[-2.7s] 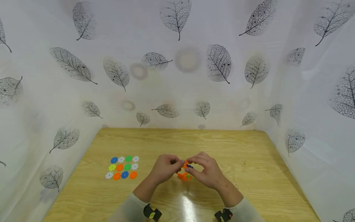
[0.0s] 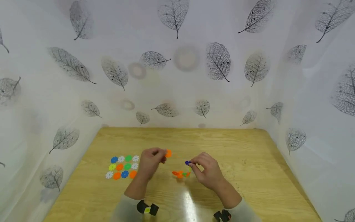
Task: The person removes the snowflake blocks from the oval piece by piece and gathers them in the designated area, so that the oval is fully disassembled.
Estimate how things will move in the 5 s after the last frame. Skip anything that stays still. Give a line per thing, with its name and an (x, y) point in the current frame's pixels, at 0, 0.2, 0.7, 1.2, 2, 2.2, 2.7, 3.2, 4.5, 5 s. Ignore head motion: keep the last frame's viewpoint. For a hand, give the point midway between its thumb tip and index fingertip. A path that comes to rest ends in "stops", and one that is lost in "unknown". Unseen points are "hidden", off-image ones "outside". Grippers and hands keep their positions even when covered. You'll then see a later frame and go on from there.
orange snowflake block: (168, 154) (156, 147) (149, 160) (142, 169) (130, 184) stops
dark blue snowflake block: (188, 163) (197, 160) (198, 160) (197, 161) (195, 161) (195, 162) (195, 163) (194, 162) (187, 165) (186, 165)
interlocked orange and green snowflake blocks: (181, 175) (189, 173) (193, 171) (191, 172) (190, 172) (190, 172) (190, 173) (189, 172) (186, 174) (184, 175)
left hand: (164, 154) (154, 150) (146, 161) (140, 167) (129, 181) (128, 182) (128, 180) (136, 175) (187, 165) (185, 166)
right hand: (190, 166) (197, 164) (200, 163) (199, 163) (197, 163) (197, 164) (197, 164) (196, 164) (188, 167) (187, 167)

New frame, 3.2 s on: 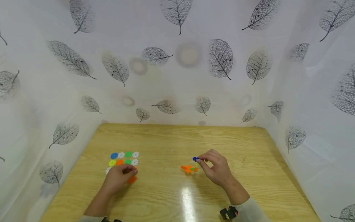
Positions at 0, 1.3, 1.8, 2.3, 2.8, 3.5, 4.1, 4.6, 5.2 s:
dark blue snowflake block: (195, 159) (188, 162) (187, 162) (185, 160) (183, 159) (163, 151) (145, 157) (131, 164) (124, 178)
interlocked orange and green snowflake blocks: (190, 169) (186, 171) (185, 171) (182, 173) (186, 173) (189, 172) stops
left hand: (136, 172) (188, 163) (186, 163) (183, 161) (181, 160) (160, 152) (142, 157) (128, 163) (121, 177)
right hand: (197, 161) (189, 164) (187, 164) (185, 163) (184, 164) (189, 164) stops

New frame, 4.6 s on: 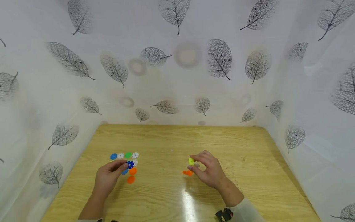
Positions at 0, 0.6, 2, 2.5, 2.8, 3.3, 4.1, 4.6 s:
dark blue snowflake block: (130, 165) (123, 178) stops
yellow snowflake block: (191, 161) (191, 162) (191, 161) (191, 162) (188, 163) (186, 163) (185, 165) (181, 163)
left hand: (127, 164) (121, 177) (133, 168) (148, 162) (161, 162) (180, 165) (183, 167) (179, 164)
right hand: (189, 164) (189, 164) (188, 163) (188, 164) (185, 166) stops

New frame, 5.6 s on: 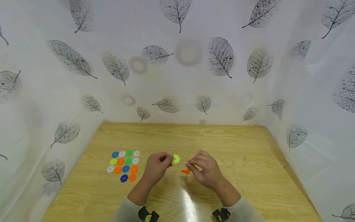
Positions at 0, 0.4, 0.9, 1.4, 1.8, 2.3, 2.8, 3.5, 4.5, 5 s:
yellow snowflake block: (162, 153) (155, 149) (141, 155) (128, 161) (122, 170) (117, 178) stops
white snowflake block: (187, 163) (195, 160) (193, 160) (193, 160) (193, 159) (192, 159) (193, 159) (193, 159) (190, 159) (189, 160)
right hand: (187, 165) (194, 161) (193, 162) (193, 162) (193, 162) (192, 162) (192, 162) (193, 162) (191, 161) (190, 161)

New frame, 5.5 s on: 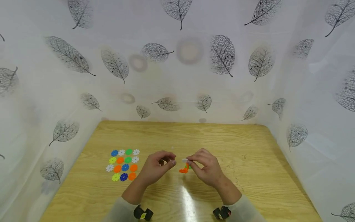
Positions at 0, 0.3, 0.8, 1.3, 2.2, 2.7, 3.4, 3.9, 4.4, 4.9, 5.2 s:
white snowflake block: (185, 160) (183, 161) (182, 164) (181, 161) (178, 161) (154, 148) (140, 151) (135, 155) (122, 163) (110, 172) (107, 177)
interlocked orange and green snowflake blocks: (184, 170) (183, 171) (183, 173) (184, 173) (185, 175) (190, 177) stops
left hand: (176, 161) (179, 162) (181, 164) (178, 162) (175, 162) (152, 149) (137, 152) (130, 155) (118, 162) (105, 172) (102, 176)
right hand: (187, 163) (185, 164) (183, 166) (181, 166) (179, 169) (185, 169) (186, 167) stops

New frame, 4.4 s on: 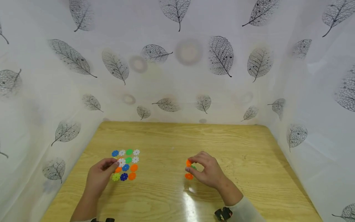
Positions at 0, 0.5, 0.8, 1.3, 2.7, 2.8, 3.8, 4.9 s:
white snowflake block: (121, 162) (110, 171) (107, 176) stops
orange snowflake block: (189, 163) (188, 163) (188, 163) (188, 163) (188, 163) (187, 163) (183, 169) (178, 166)
interlocked orange and green snowflake blocks: (190, 175) (189, 174) (189, 174) (188, 175) (188, 176) (188, 176) (185, 178) (183, 171)
left hand: (118, 162) (105, 172) (103, 176) (103, 176) (146, 167) (153, 167) (181, 169) (176, 167)
right hand: (187, 166) (186, 166) (186, 166) (186, 166) (185, 166) (185, 167) (180, 171) (182, 171)

